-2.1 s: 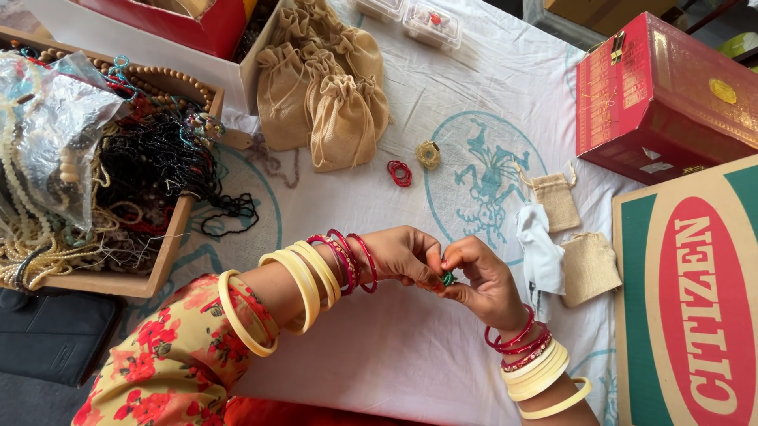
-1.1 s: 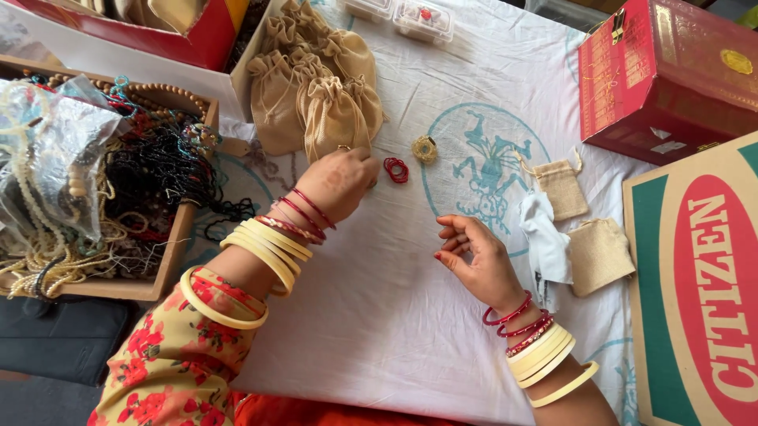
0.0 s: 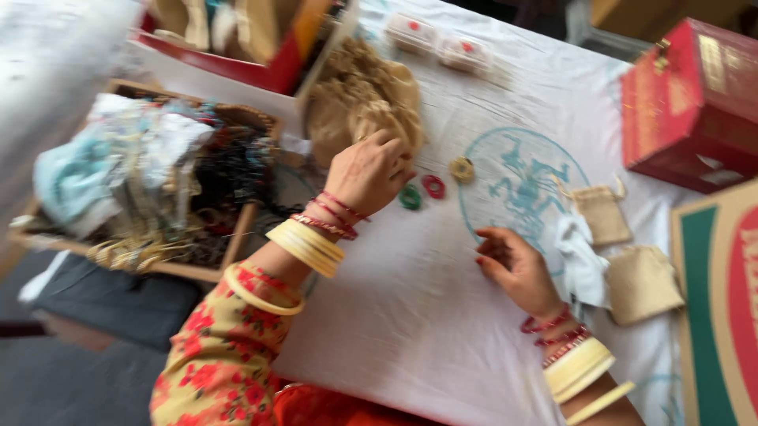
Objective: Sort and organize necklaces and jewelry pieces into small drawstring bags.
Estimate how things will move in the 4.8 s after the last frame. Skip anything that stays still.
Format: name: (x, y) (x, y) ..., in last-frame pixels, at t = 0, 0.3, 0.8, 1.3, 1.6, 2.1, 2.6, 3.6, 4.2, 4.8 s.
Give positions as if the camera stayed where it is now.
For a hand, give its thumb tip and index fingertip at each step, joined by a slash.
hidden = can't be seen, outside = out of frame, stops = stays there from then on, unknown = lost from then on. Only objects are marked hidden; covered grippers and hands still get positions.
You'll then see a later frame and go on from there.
dark brown necklace with pendant: hidden hidden hidden (198, 220) (180, 202) (384, 232) (348, 257) (396, 249) (493, 230) (481, 236)
light blue wiping cloth: (580, 263) (580, 263) (580, 263) (580, 263) (580, 263) (580, 263) (580, 263) (580, 263) (580, 263) (572, 238)
left hand: (411, 177)/(402, 161) (407, 151)/(394, 145) (181, 251)/(201, 240) (165, 198)/(174, 202) (161, 126)/(155, 115) (379, 149)/(380, 136) (336, 195)/(325, 169) (385, 256)/(380, 244) (447, 217)/(444, 201) (426, 263)/(433, 241)
right hand: (480, 261)/(477, 236) (482, 259)/(477, 236) (479, 255)/(473, 233) (484, 252)/(476, 231) (482, 247)/(473, 227) (479, 249)/(470, 232) (479, 245)/(470, 228) (475, 250)/(467, 233) (551, 245)/(543, 241) (561, 259)/(570, 224)

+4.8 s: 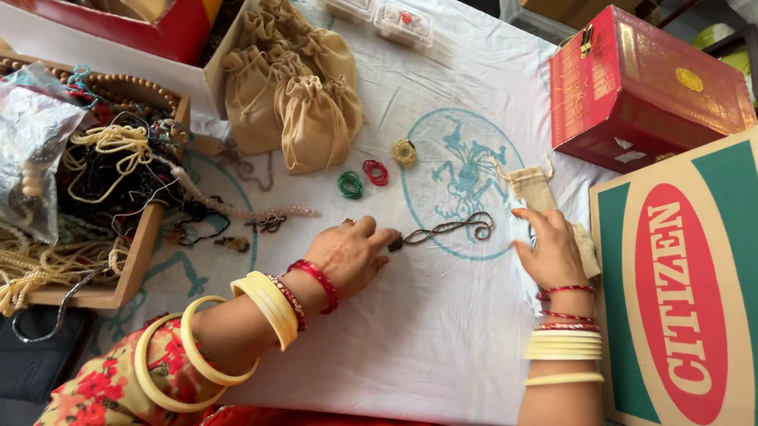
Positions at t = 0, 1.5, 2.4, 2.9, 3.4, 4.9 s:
dark brown necklace with pendant: (441, 230) (413, 250) (404, 255) (435, 247) (386, 312) (412, 271)
light blue wiping cloth: (521, 225) (406, 216) (408, 229) (491, 199) (460, 245) (428, 241)
left hand: (386, 261)/(391, 237) (377, 286)/(369, 280) (377, 287)/(367, 283) (375, 274)/(373, 267) (392, 275)/(387, 254) (392, 319)/(386, 313)
right hand: (511, 245)/(518, 211) (437, 242)/(411, 228) (429, 246)/(402, 232) (491, 230)/(480, 213) (465, 253)/(448, 245) (443, 248)/(424, 231)

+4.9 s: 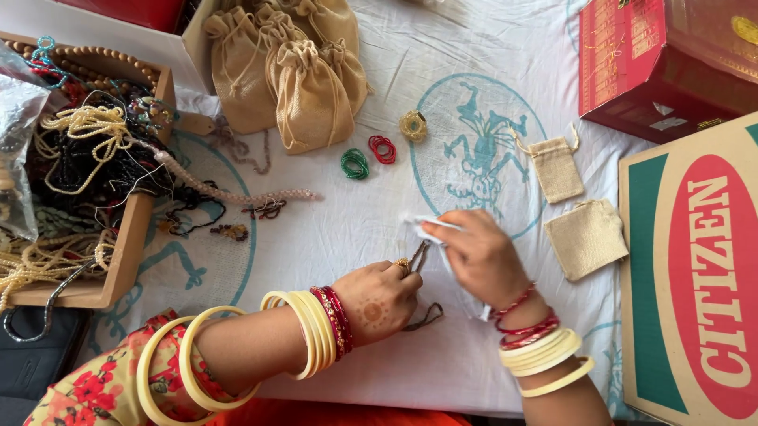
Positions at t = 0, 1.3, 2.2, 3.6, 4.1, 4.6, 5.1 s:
light blue wiping cloth: (436, 239) (465, 252) (470, 263) (488, 244) (490, 239) (473, 253) (461, 252)
right hand: (451, 236)/(430, 218) (458, 236)/(437, 226) (451, 242)/(442, 230) (474, 212)/(473, 199) (480, 207)/(480, 195) (461, 214)/(459, 202) (453, 231)/(438, 221)

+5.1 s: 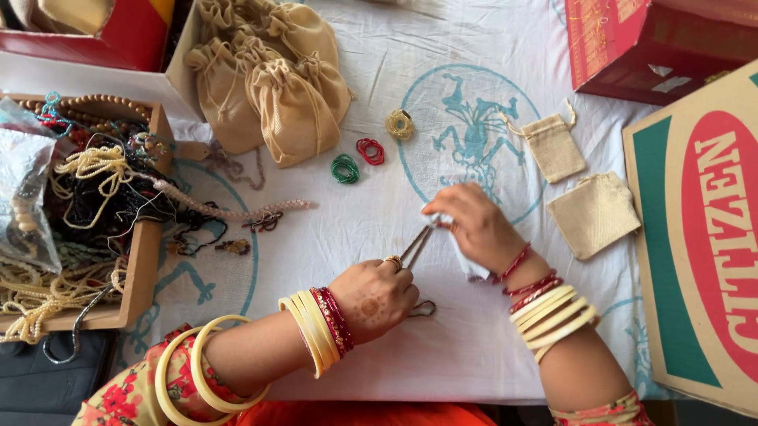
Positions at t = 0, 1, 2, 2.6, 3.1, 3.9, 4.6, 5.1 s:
dark brown necklace with pendant: (415, 251) (395, 268) (412, 208) (424, 230) (423, 242) (434, 228) (398, 245) (406, 244)
light blue wiping cloth: (456, 243) (484, 223) (432, 252) (467, 203) (459, 215) (476, 204) (418, 245) (421, 233)
left hand: (401, 305)/(395, 301) (435, 214)/(424, 204) (403, 288)/(411, 276) (418, 318)/(402, 300) (413, 321)/(400, 307) (405, 269)/(404, 268) (395, 258)/(385, 236) (394, 254)/(384, 243)
right hand: (447, 222)/(429, 215) (466, 191)/(464, 174) (424, 240)/(405, 231) (466, 181)/(462, 164) (449, 195)/(443, 184) (472, 182)/(465, 161) (429, 242)/(407, 228) (426, 234)/(409, 218)

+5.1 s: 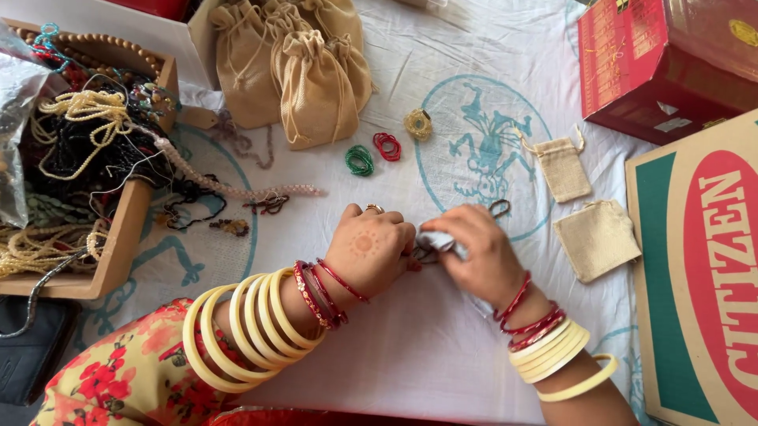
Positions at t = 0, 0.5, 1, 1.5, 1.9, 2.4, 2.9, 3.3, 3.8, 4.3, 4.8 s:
dark brown necklace with pendant: (424, 252) (438, 253) (427, 250) (424, 246) (449, 249) (436, 261) (448, 254) (457, 248) (442, 258) (443, 269) (449, 227)
light blue wiping cloth: (439, 243) (483, 257) (452, 257) (442, 257) (503, 241) (477, 244) (490, 242) (509, 237) (482, 259) (486, 289) (476, 296)
left hand: (411, 262)/(402, 250) (415, 272)/(400, 260) (411, 268)/(410, 257) (414, 267)/(412, 260) (405, 272)/(403, 269) (406, 308)/(402, 290) (407, 306)/(400, 297) (409, 310)/(395, 309) (407, 311)/(393, 310) (422, 261)/(424, 248) (423, 262)/(429, 254)
right hand: (443, 244)/(430, 226) (475, 251)/(452, 237) (457, 263)/(437, 248) (453, 261)/(431, 241) (497, 211)/(502, 189) (464, 222)/(461, 200) (482, 217)/(478, 197) (490, 220)/(484, 199) (466, 237)/(458, 216) (468, 257)/(453, 239) (455, 255)/(444, 229)

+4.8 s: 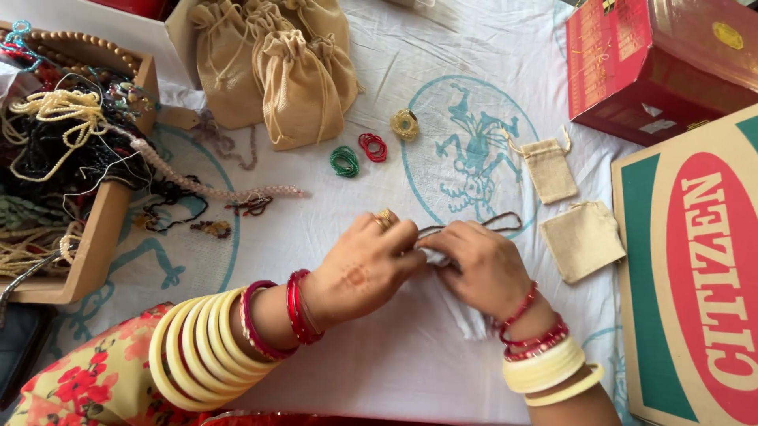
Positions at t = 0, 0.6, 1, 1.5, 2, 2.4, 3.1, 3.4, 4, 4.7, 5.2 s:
dark brown necklace with pendant: (436, 230) (467, 197) (433, 241) (452, 238) (467, 238) (460, 230) (461, 224) (399, 244) (429, 235) (425, 215) (427, 237)
light blue wiping cloth: (462, 302) (420, 234) (477, 233) (524, 230) (592, 255) stops
left hand: (410, 265)/(415, 257) (395, 283)/(389, 271) (399, 287)/(387, 272) (400, 291)/(386, 274) (406, 269)/(402, 256) (409, 247)/(403, 242) (417, 232)/(421, 235) (384, 184)/(402, 178) (418, 240)/(437, 242) (414, 229)/(432, 222) (423, 254)/(425, 252)
right hand: (443, 257)/(432, 231) (414, 267)/(409, 248) (467, 218)/(463, 201) (533, 201)/(525, 184) (528, 213)/(534, 192) (516, 216)/(516, 206) (525, 198)/(525, 192) (411, 309)/(406, 304) (458, 224)/(455, 220) (445, 237)/(443, 241) (445, 233)/(449, 235)

